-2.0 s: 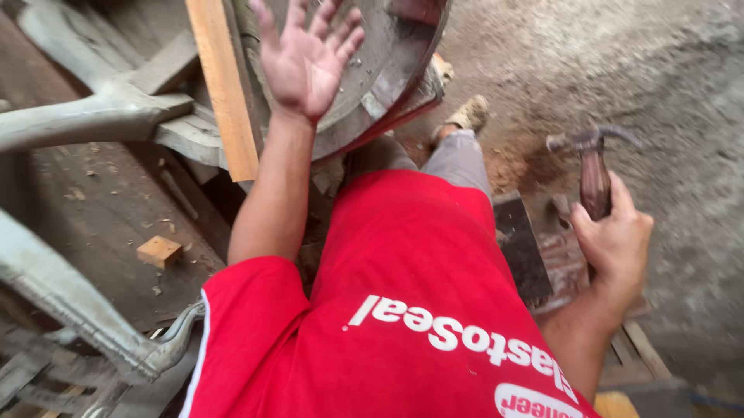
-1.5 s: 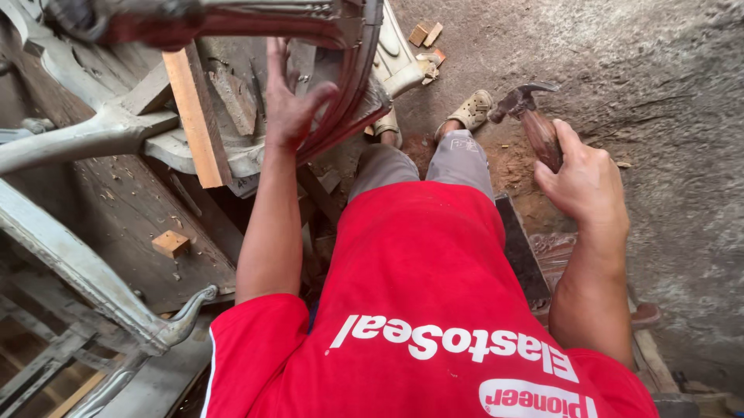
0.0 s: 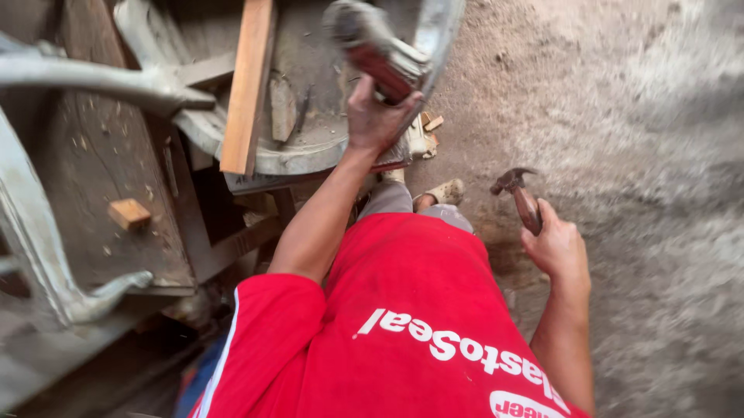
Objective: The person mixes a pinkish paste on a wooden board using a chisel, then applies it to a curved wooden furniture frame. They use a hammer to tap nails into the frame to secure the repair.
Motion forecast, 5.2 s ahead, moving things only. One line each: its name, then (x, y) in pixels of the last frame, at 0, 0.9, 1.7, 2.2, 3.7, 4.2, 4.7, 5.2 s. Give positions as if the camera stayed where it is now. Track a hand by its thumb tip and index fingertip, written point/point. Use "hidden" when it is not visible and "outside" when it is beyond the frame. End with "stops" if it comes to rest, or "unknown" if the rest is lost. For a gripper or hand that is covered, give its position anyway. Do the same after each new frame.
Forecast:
claw hammer with brown wooden handle: (524, 204) (488, 189) (508, 213) (444, 178) (446, 157) (457, 169) (436, 154) (454, 176)
left hand: (421, 98)/(393, 70) (341, 22)/(341, 21) (367, 117)/(380, 109) (436, 112)/(441, 109) (410, 117)/(429, 99) (409, 106)/(379, 42) (407, 108)/(383, 53) (408, 99)/(384, 51)
right hand: (524, 232)/(542, 201) (475, 201)/(502, 178) (496, 230)/(520, 210) (430, 201)/(451, 181) (419, 173)/(474, 167) (426, 173)/(481, 174) (415, 173)/(466, 164) (428, 175)/(468, 173)

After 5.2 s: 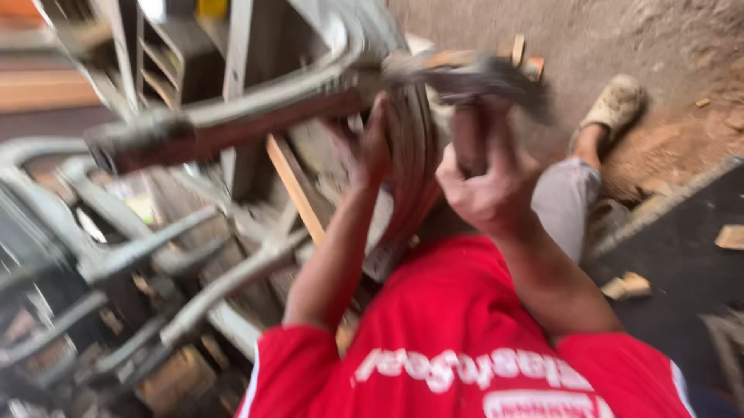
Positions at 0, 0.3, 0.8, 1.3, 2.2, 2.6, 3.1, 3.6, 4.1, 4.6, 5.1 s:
claw hammer with brown wooden handle: (470, 118) (466, 118) (461, 134) (415, 109) (441, 140) (458, 137) (435, 68) (445, 128) (426, 122) (471, 112) (412, 129)
left hand: (381, 98)/(327, 91) (387, 101)/(332, 93) (387, 98)/(319, 91) (387, 100)/(330, 89) (389, 97)/(340, 91) (332, 133)/(284, 100) (285, 92)/(226, 98) (295, 90)/(230, 101) (268, 101)/(208, 90) (263, 94)/(211, 82) (263, 89)/(248, 85)
right hand: (447, 146)/(474, 100) (446, 144)/(476, 90) (438, 148)/(460, 99) (434, 153)/(442, 107) (429, 158)/(463, 123) (465, 134)/(466, 103) (420, 85)/(457, 48) (432, 115)/(456, 79) (428, 149)/(453, 101) (441, 142)/(470, 101) (422, 156)/(439, 98)

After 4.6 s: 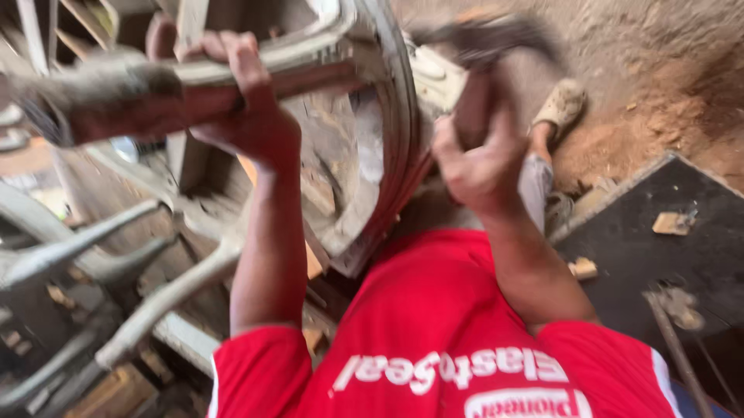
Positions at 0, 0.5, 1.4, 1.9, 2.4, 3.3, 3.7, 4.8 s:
claw hammer with brown wooden handle: (477, 91) (415, 106) (484, 96) (513, 82) (582, 153) (448, 49) (444, 12) outside
left hand: (242, 54)/(174, 31) (242, 49)/(222, 42) (238, 47)/(154, 33) (257, 56)/(204, 37) (243, 57)/(149, 26) (212, 63)/(144, 53) (215, 73)/(149, 63) (270, 74)/(229, 75)
right hand: (440, 123)/(480, 77) (422, 138)/(450, 72) (440, 121)/(471, 63) (477, 102)/(499, 61) (557, 180)/(602, 131) (449, 64)/(460, 4) (426, 57)/(442, 1) outside

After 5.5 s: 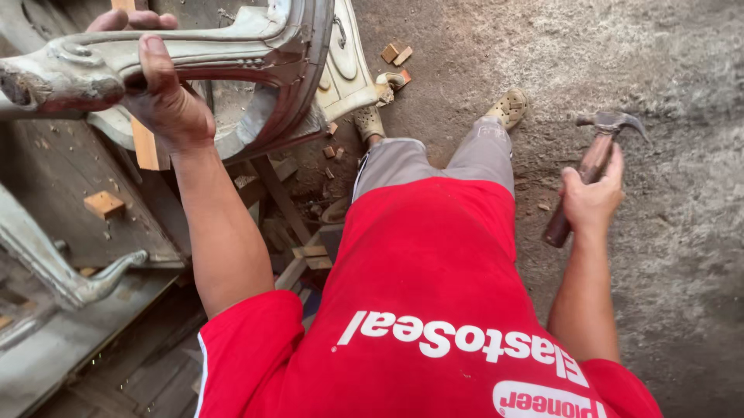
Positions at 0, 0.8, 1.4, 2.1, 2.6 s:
claw hammer with brown wooden handle: (594, 160) (597, 137) (528, 140) (336, 81) (392, 87)
left hand: (151, 39)/(112, 9) (171, 42)/(187, 58) (183, 39)/(188, 42) (162, 40)/(149, 18) (186, 41)/(167, 21)
right hand: (570, 169)/(618, 141) (576, 154)/(620, 110) (500, 155)/(534, 122) (324, 103)/(351, 65) (375, 111)/(395, 75)

